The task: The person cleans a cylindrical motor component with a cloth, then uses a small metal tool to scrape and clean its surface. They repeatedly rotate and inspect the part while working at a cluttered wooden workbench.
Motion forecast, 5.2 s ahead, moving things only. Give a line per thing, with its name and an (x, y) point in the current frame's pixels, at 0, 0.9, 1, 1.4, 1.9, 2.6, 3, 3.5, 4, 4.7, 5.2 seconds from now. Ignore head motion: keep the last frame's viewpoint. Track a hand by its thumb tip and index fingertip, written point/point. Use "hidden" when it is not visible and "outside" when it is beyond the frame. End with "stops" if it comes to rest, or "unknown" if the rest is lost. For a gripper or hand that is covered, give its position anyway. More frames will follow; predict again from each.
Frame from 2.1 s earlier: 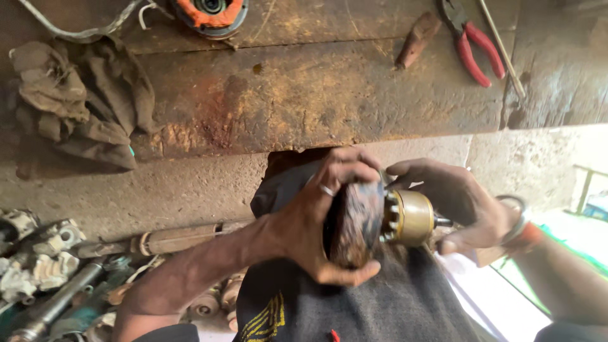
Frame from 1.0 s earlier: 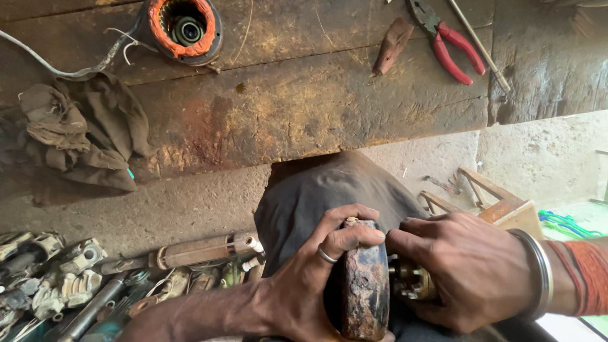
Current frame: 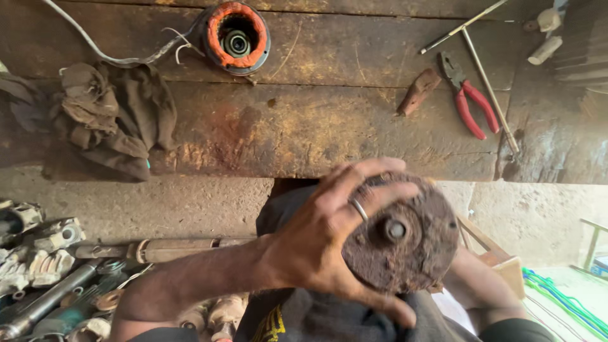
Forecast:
rusty round motor end cover: (401, 233) (369, 167) (359, 169) (353, 170) (355, 172) (365, 168) (371, 164) (363, 158) (372, 174) (355, 169) hidden
brass-coloured rotor with steel shaft: (395, 230) (373, 172) (359, 175) (354, 177) (355, 182) (348, 146) (351, 142) (340, 137) (359, 141) (356, 167) (363, 164)
left hand: (402, 322)/(406, 185) (380, 189)/(357, 120) (365, 148)/(349, 126) (363, 148)/(353, 135) (366, 153)/(359, 148) (377, 164)/(353, 153) (390, 170)/(361, 154) (380, 166)/(351, 152) (377, 187)/(360, 171) (375, 193)/(376, 132) (376, 176)/(381, 135)
right hand: (363, 240)/(349, 182) (397, 145)/(371, 137) (386, 150)/(368, 140) (381, 154)/(367, 138) (375, 158)/(363, 143) (390, 188)/(399, 171) (370, 193)/(384, 176) (405, 197)/(405, 194) (469, 198)/(450, 183) (344, 175)/(368, 130) (348, 168)/(360, 129)

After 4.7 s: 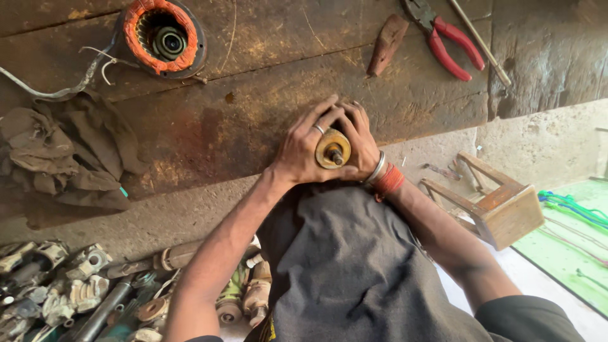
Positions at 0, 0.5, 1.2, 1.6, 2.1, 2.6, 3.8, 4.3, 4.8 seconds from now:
rusty round motor end cover: (332, 152) hidden hidden (334, 134) (333, 135) (400, 263) (411, 314) (350, 147) (332, 123)
brass-coloured rotor with steel shaft: (333, 150) (339, 144) (332, 146) (339, 128) (378, 132) hidden hidden (340, 148) (336, 131)
left hand: (357, 172)/(341, 109) (354, 154)/(348, 110) (338, 146)/(341, 109) (346, 166)/(339, 95) (337, 188)/(323, 95) (407, 301)/(434, 227) outside/(422, 272) (364, 176)/(354, 103) (356, 147)/(321, 75)
right hand: (324, 158)/(334, 107) (327, 150)/(328, 107) (321, 149)/(325, 110) (339, 166)/(355, 99) (370, 160)/(382, 110) (417, 273)/(386, 235) (458, 311)/(437, 277) (338, 158)/(333, 105) (357, 99)/(329, 103)

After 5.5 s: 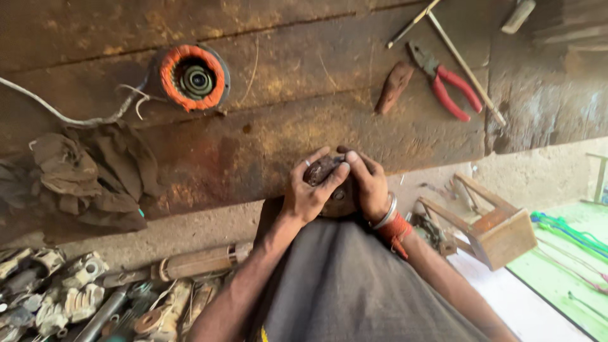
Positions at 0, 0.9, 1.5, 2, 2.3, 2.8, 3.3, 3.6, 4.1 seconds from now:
rusty round motor end cover: (333, 184) (345, 208) (345, 280) (346, 299) (344, 242) (330, 167) (351, 160) (350, 162) (345, 157)
brass-coloured rotor with steel shaft: (338, 193) (334, 189) (307, 268) (307, 290) (315, 227) (318, 168) (356, 185) hidden hidden
reddish-brown folded sandpaper piece: (393, 87) (393, 87) (393, 87) (393, 87) (393, 87) (393, 87) (400, 135) (360, 175) (353, 177)
left hand: (342, 173)/(327, 151) (364, 219)/(333, 203) (368, 314)/(310, 312) outside/(298, 336) (362, 270)/(307, 268) (345, 164)/(316, 158) (365, 160)/(349, 143) (365, 149)/(356, 126) (358, 149)/(348, 132)
right hand: (352, 157)/(339, 152) (393, 173)/(363, 163) (363, 284)/(371, 261) (362, 240)/(344, 248) (364, 253)/(353, 256) (427, 112)/(445, 110) (394, 153)/(399, 139) (376, 190)/(374, 173) (354, 187)/(354, 183)

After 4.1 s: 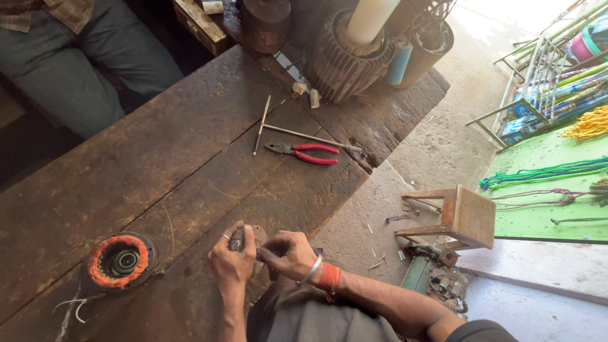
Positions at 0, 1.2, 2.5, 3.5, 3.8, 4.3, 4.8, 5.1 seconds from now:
rusty round motor end cover: (246, 241) (236, 242) (237, 237) (238, 238) (233, 239) (231, 240) (234, 243) (230, 234)
reddish-brown folded sandpaper piece: (274, 253) (260, 258) stops
left hand: (247, 229)/(239, 224) (238, 229)/(230, 230) (242, 221)/(233, 225) (239, 222)/(231, 225) (235, 225)/(228, 229) stops
right hand: (260, 255)/(263, 254) (261, 261)/(255, 257) (257, 259)/(252, 257) (256, 261)/(250, 257) (254, 261)/(249, 258) (249, 261)/(252, 260) (250, 259)/(260, 257) (247, 257)/(259, 259)

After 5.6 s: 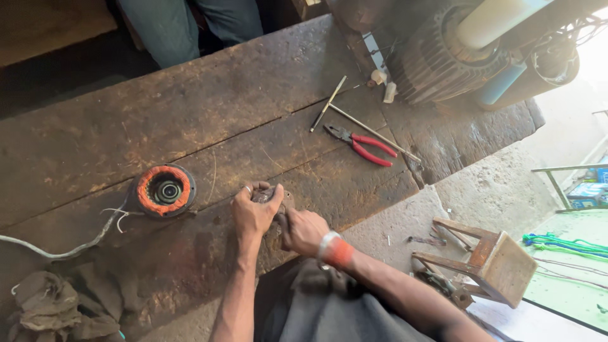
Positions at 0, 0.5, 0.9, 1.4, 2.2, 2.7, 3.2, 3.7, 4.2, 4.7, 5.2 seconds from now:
rusty round motor end cover: (273, 201) (269, 199) (269, 197) (268, 199) (266, 199) (273, 199) (272, 196) (268, 197) (272, 194) (284, 205) (281, 203)
reddish-brown folded sandpaper piece: (284, 231) (288, 234) (281, 230) (280, 229) (282, 229) (284, 236) (287, 238) (284, 238) (285, 231) (294, 221) (294, 223)
left hand: (278, 185)/(266, 187) (276, 183)/(264, 186) (275, 185)/(264, 186) (280, 187)/(265, 187) (272, 183)/(235, 176) (293, 195)/(265, 191) (281, 182)/(265, 191) (279, 184)/(264, 188) (284, 186)/(269, 193) (292, 193)/(280, 193) (286, 188)/(278, 187)
right hand: (282, 223)/(294, 228) (281, 220)/(292, 226) (279, 221)/(292, 225) (279, 224)/(292, 224) (280, 210)/(286, 230) (281, 222)/(290, 220) (280, 215)/(287, 237) (277, 214)/(280, 238) (279, 217)/(283, 228) (290, 221)/(290, 212) (279, 213)/(281, 210)

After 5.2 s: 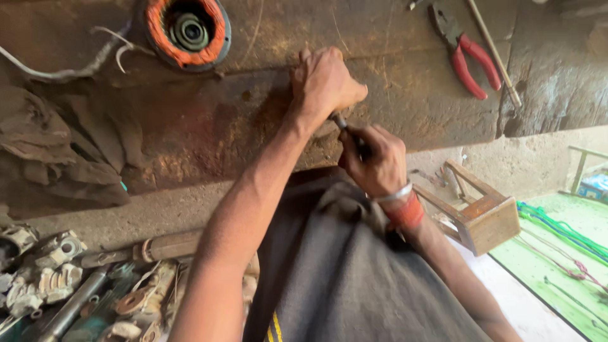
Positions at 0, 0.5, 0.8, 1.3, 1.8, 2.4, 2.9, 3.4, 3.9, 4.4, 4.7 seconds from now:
rusty round motor end cover: (332, 105) (333, 107) (333, 107) (331, 100) (332, 101) (321, 112) (327, 90) (332, 86) (328, 87) (324, 90) (318, 98)
brass-coloured rotor with steel shaft: (338, 120) hidden hidden hidden hidden (329, 124) (320, 110) (328, 107) (324, 105) (321, 109) (322, 115)
reddish-brown folded sandpaper piece: (354, 148) (342, 132) (342, 137) (337, 132) (336, 133) (342, 156) (341, 138) (345, 136) (340, 136) (330, 138) (336, 146)
left hand: (345, 88)/(335, 82) (346, 89)/(334, 81) (346, 83)/(332, 73) (347, 86)/(332, 82) (353, 85)/(333, 81) (356, 89)/(330, 86) (353, 84)/(328, 73) (359, 78)/(335, 67) (358, 80)/(332, 67) (351, 82)/(327, 74) (352, 83)/(329, 73)
right hand: (340, 128)/(343, 125) (334, 127)/(341, 130) (336, 126)/(339, 127) (333, 126)/(336, 127) (334, 131)/(338, 131) (337, 127)/(342, 135) (335, 129)/(343, 125) (338, 124)/(348, 124) (335, 125)/(346, 124) (327, 130)/(337, 129) (331, 126)/(340, 127)

